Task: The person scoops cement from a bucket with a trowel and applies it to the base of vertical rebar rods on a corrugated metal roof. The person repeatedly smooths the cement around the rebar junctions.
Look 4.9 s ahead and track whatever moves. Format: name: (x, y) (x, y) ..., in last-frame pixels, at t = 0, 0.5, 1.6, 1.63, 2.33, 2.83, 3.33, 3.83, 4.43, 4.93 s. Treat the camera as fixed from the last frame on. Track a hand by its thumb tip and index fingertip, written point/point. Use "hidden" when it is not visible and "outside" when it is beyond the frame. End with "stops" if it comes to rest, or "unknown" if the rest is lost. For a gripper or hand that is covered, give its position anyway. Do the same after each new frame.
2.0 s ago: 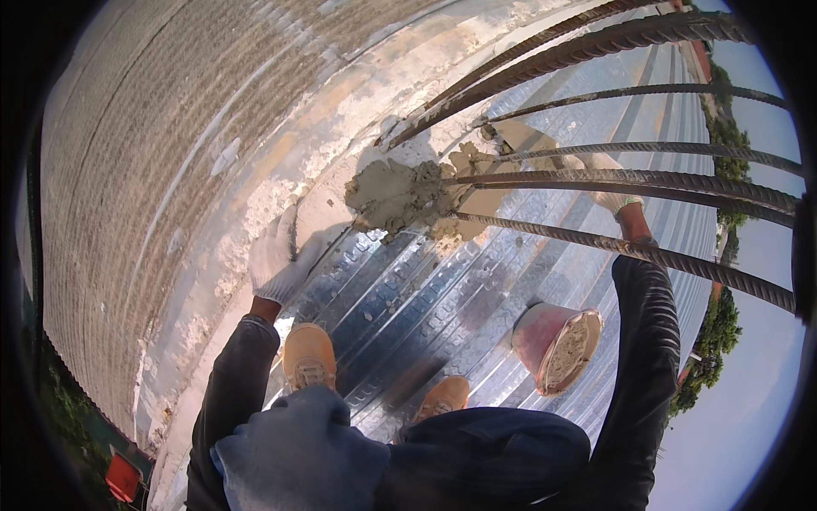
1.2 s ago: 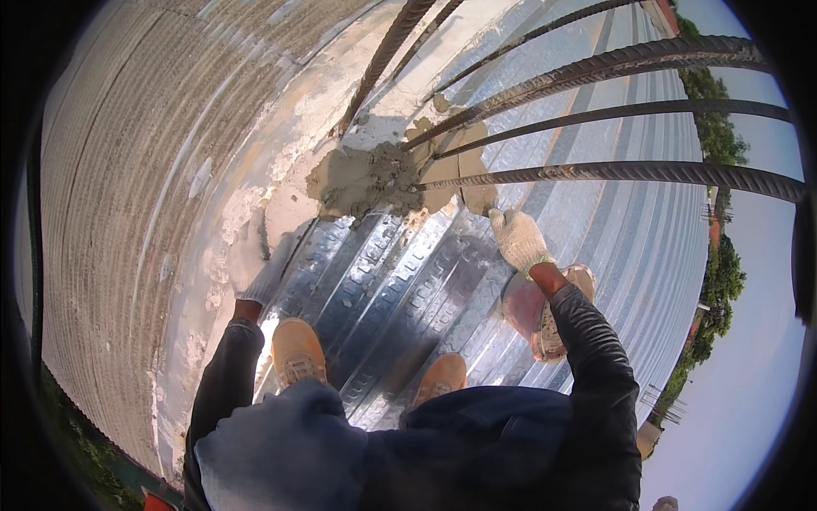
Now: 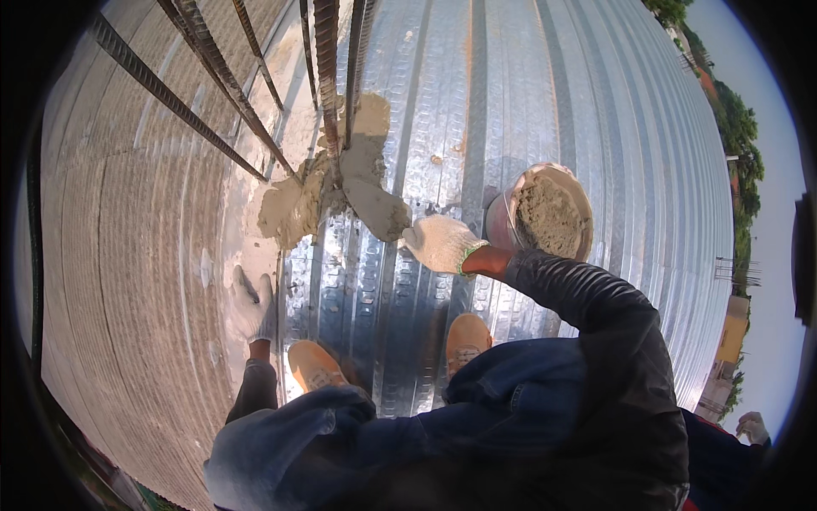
pointed trowel with wooden handle: (384, 215) (406, 154) (414, 186) (419, 179) (413, 240) (354, 249) (313, 189) (323, 204) (317, 199) (310, 194)
right hand: (407, 231)/(426, 240) (423, 171)/(436, 181) (440, 215)/(462, 215) (447, 209)/(469, 206) (459, 229)/(464, 247) (366, 304)/(354, 303) (312, 175)/(305, 180) (309, 213)/(300, 215) (319, 175)/(313, 184) (317, 167)/(305, 181)

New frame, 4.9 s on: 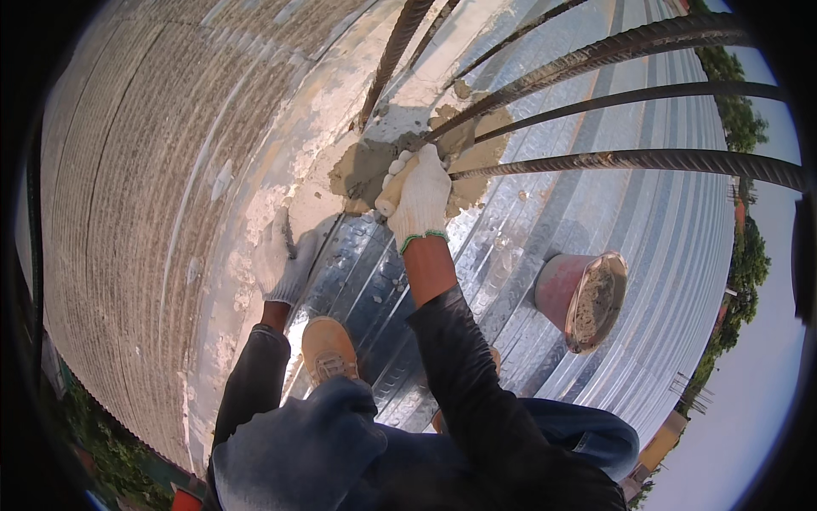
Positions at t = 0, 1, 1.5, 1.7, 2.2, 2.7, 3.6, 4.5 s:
pointed trowel with wooden handle: (406, 170) (401, 172) (417, 205) (431, 217) (532, 199) (494, 147) (514, 173) (494, 179)
right hand: (427, 147)/(408, 155) (426, 148)/(406, 155) (373, 219)/(368, 222) (389, 273)/(393, 269) (546, 237)/(547, 248) (516, 168)/(521, 162) (527, 198)/(535, 212) (522, 204)/(538, 203)

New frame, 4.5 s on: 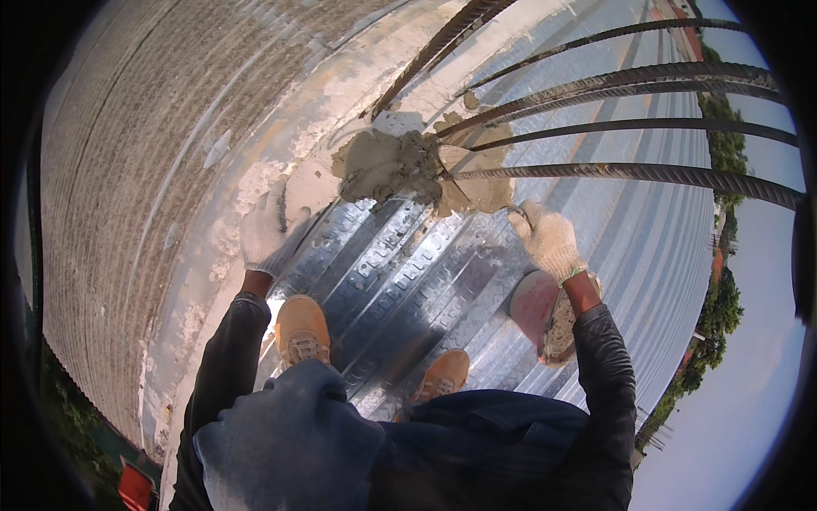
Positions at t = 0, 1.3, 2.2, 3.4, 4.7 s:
pointed trowel with wooden handle: (486, 189) (474, 198) (458, 292) (589, 333) (588, 317)
right hand: (509, 216)/(524, 218) (494, 226)/(502, 237) (485, 325)/(492, 323) (589, 368)/(595, 377) (595, 345)/(601, 345)

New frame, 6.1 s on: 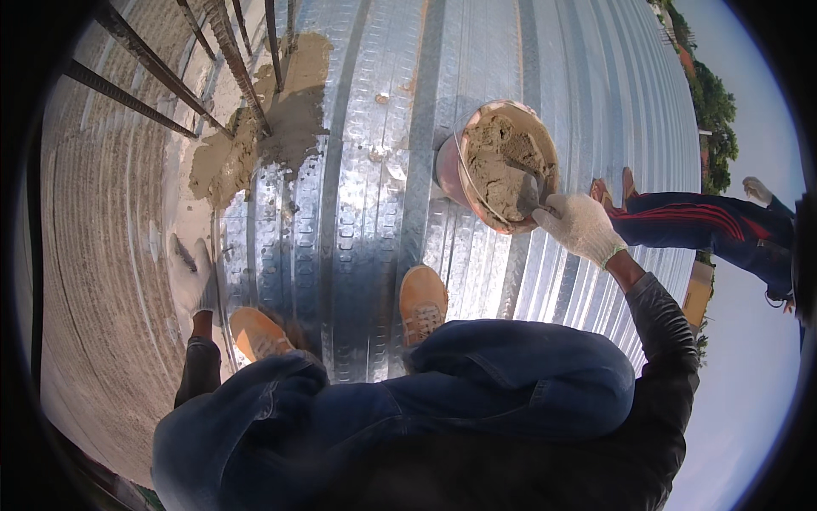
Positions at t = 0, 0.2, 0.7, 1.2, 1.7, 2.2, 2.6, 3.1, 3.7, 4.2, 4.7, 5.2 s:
pointed trowel with wooden handle: (526, 192) (521, 195) (535, 185) (525, 155) (410, 105) (405, 92) (346, 37) (306, 51) (282, 71) (288, 66) (280, 67) (275, 59)
right hand: (538, 214)/(554, 219) (534, 216)/(548, 224) (556, 211)/(564, 221) (560, 195)/(572, 216) (459, 128)/(483, 141) (451, 113)/(473, 129) (396, 56)/(411, 52) (352, 67)/(356, 52) (312, 75)/(322, 67) (318, 68)/(317, 56) (309, 58)/(311, 47) (315, 58)/(316, 51)

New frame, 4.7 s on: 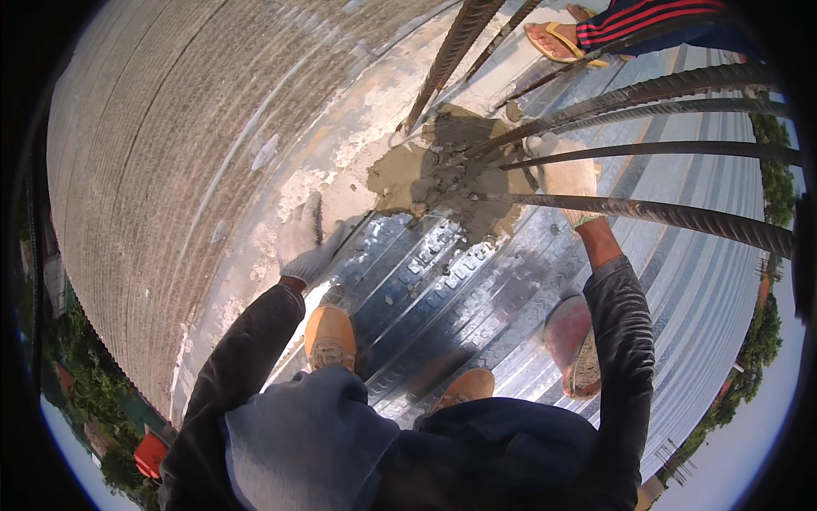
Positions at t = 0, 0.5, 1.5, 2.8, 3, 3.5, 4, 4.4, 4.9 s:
pointed trowel with wooden handle: (504, 138) (506, 127) (578, 197) (447, 137) (424, 132) (433, 146) (423, 167) (418, 174) (418, 174)
left hand: (340, 225)/(314, 192) (340, 226)/(314, 193) (339, 225)/(315, 193) (338, 240)/(315, 223) (324, 230)/(302, 218) (343, 223)/(317, 196) stops
right hand: (532, 154)/(537, 145) (536, 159)/(540, 152) (587, 248)/(601, 238) (422, 140)/(409, 144) (402, 136)/(381, 145) (413, 141)/(401, 150) (437, 145)/(417, 149) (430, 160)/(413, 163) (426, 161)/(414, 164)

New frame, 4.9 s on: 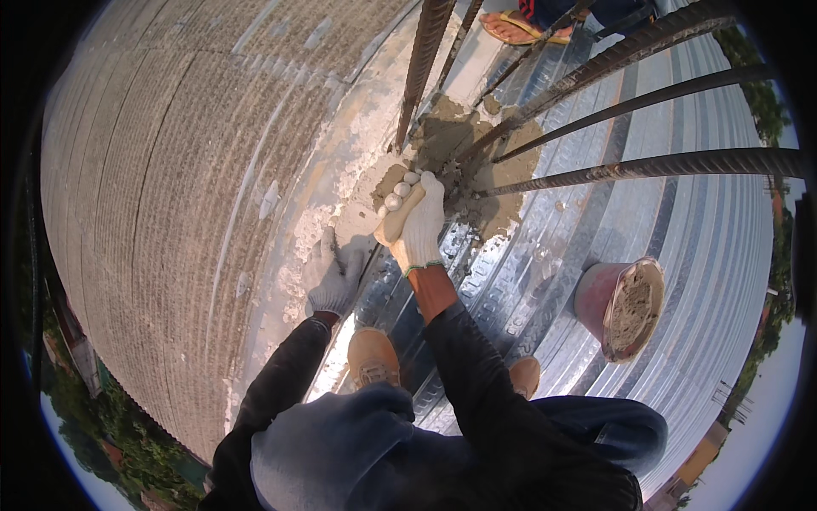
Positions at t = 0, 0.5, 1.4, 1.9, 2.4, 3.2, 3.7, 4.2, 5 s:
pointed trowel with wooden handle: (419, 187) (408, 178) (404, 182) (410, 187) (424, 196) (411, 182) (403, 205) (388, 212) (678, 306)
right hand: (423, 173)/(412, 178) (425, 162)/(409, 163) (426, 155)/(408, 161) (411, 165)/(405, 179) (432, 174)/(414, 186) (392, 209)/(380, 210) (381, 236)/(373, 235) (382, 255)/(372, 253) (690, 336)/(692, 345)

